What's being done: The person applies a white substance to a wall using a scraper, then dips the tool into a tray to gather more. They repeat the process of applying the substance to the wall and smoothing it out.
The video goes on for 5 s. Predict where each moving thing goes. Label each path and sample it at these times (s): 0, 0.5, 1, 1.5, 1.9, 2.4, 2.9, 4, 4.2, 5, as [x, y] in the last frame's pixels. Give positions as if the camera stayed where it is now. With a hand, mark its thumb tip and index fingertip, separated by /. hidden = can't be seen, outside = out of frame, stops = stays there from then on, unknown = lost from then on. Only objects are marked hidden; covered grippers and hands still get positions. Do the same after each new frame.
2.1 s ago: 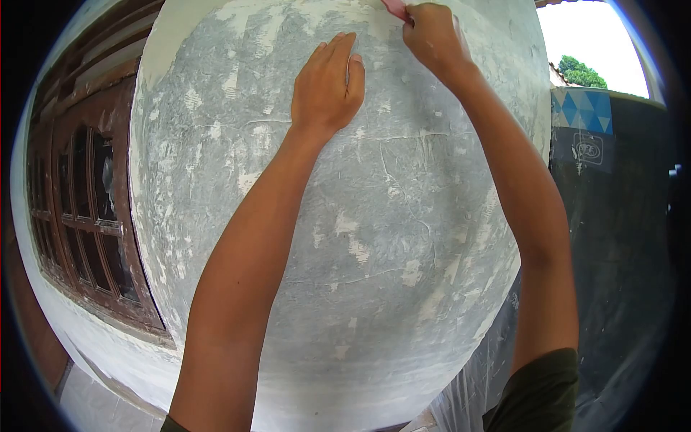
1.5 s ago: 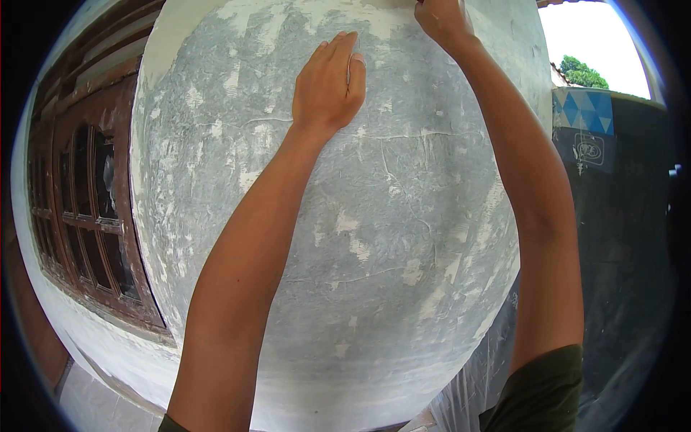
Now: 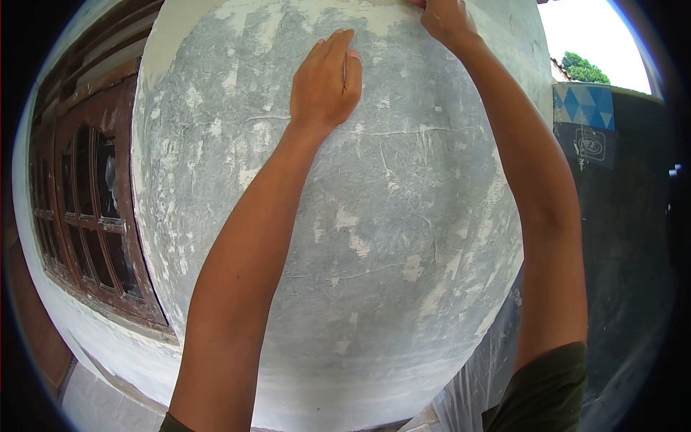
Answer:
red plastic scraper: [417, 3] [414, 1] [407, 4] [402, 4] outside outside outside [376, 20] outside [391, 13]
right hand: outside/[427, 12] outside/[422, 6] outside/[412, 17] [411, 10]/[414, 15] outside/[421, 2] outside/[423, 4] [408, 2]/[411, 6] [406, 27]/[403, 25] outside [410, 21]/[407, 21]

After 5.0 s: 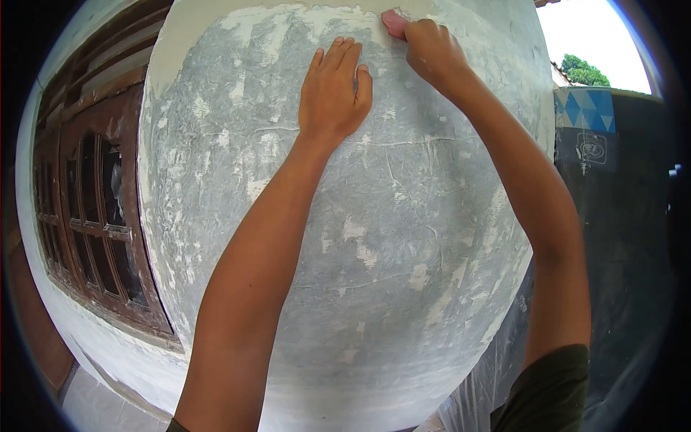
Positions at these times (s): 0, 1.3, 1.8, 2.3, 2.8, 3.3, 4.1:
red plastic scraper: [396, 24] outside [356, 8] [351, 16] [369, 13] [390, 26] [421, 8]
left hand: [359, 67]/[358, 45] [353, 62]/[353, 40] [322, 60]/[327, 36] stops
right hand: [415, 31]/[412, 31] outside [370, 20]/[368, 17] [374, 25]/[373, 24] [384, 16]/[378, 19] [413, 36]/[410, 34] [424, 6]/[433, 19]

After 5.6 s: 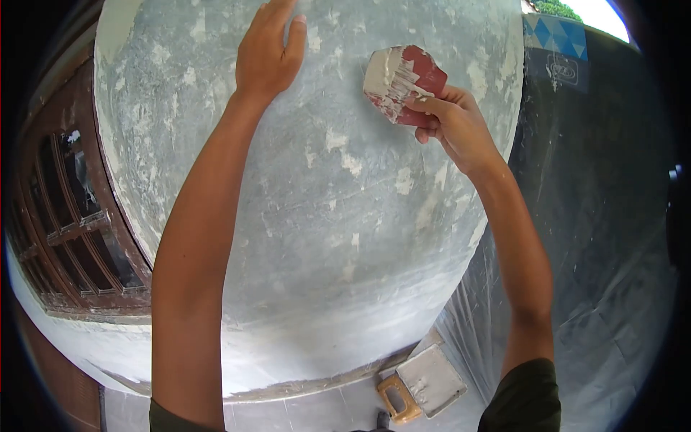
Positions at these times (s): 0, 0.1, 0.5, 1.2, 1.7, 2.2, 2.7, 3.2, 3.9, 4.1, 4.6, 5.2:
red plastic scraper: [404, 84] [422, 149] [451, 295] [438, 373] [417, 389] [409, 396] [402, 417] [422, 394] [423, 382] [418, 385] [419, 390] [420, 376]
left hand: [295, 21]/outside [301, 47]/[299, 20] [411, 258]/[413, 230] [419, 343]/[418, 337] [403, 367]/[403, 363] [397, 370]/[398, 366] [401, 374]/[402, 369] [400, 374]/[401, 370] [401, 377]/[401, 372] [400, 377]/[401, 372] [400, 378]/[400, 373] [398, 361]/[396, 357]
right hand: [411, 99]/[402, 100] [433, 159]/[423, 159] [460, 300]/[453, 293] [439, 376]/[438, 375] [418, 397]/[417, 392] [410, 403]/[411, 400] [405, 415]/[404, 417] [429, 398]/[428, 398] [426, 387]/[426, 387] [425, 388]/[423, 383] [427, 392]/[421, 386] [426, 376]/[421, 375]

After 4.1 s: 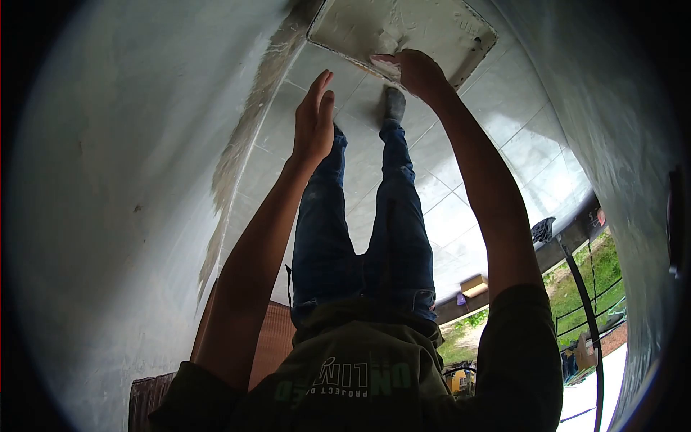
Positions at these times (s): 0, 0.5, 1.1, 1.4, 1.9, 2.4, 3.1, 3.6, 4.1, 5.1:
red plastic scraper: [385, 65] [393, 66] [377, 66] [326, 60] hidden hidden hidden hidden hidden hidden
left hand: [329, 93]/[325, 71] [330, 94]/[326, 72] [277, 98]/[275, 69] [78, 250]/[78, 125] unknown
right hand: [405, 68]/[395, 55] [411, 67]/[394, 56] [395, 69]/[379, 58] [371, 74]/[325, 33] unknown

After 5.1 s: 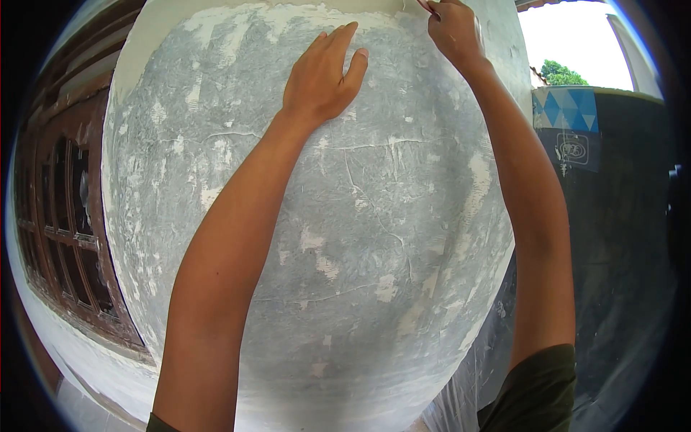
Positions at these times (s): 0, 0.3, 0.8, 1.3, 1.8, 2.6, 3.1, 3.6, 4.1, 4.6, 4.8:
red plastic scraper: [428, 8] [401, 17] [405, 11] [421, 10] [425, 9] [400, 12] [395, 16] [396, 23] [395, 18] [394, 15] hidden
right hand: [433, 13]/[429, 15] [422, 25]/[419, 28] [412, 10]/[418, 18] [437, 11]/[435, 19] [433, 8]/[433, 15] [420, 22]/[416, 27] [417, 22]/[413, 27] [421, 34]/[412, 29] [418, 28]/[412, 30] [416, 23]/[410, 25] [421, 3]/[418, 8]

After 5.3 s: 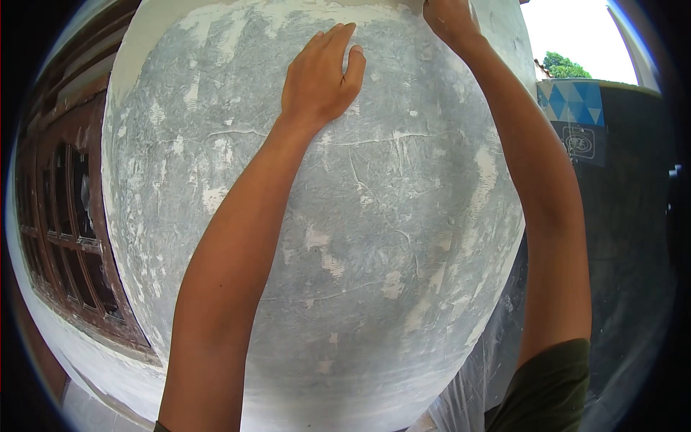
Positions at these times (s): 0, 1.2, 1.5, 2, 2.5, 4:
red plastic scraper: hidden [398, 15] [429, 1] [434, 7] [437, 4] outside
right hand: outside/[426, 2] [417, 24]/[413, 26] outside/[432, 2] outside/[437, 6] [440, 7]/[439, 12] outside

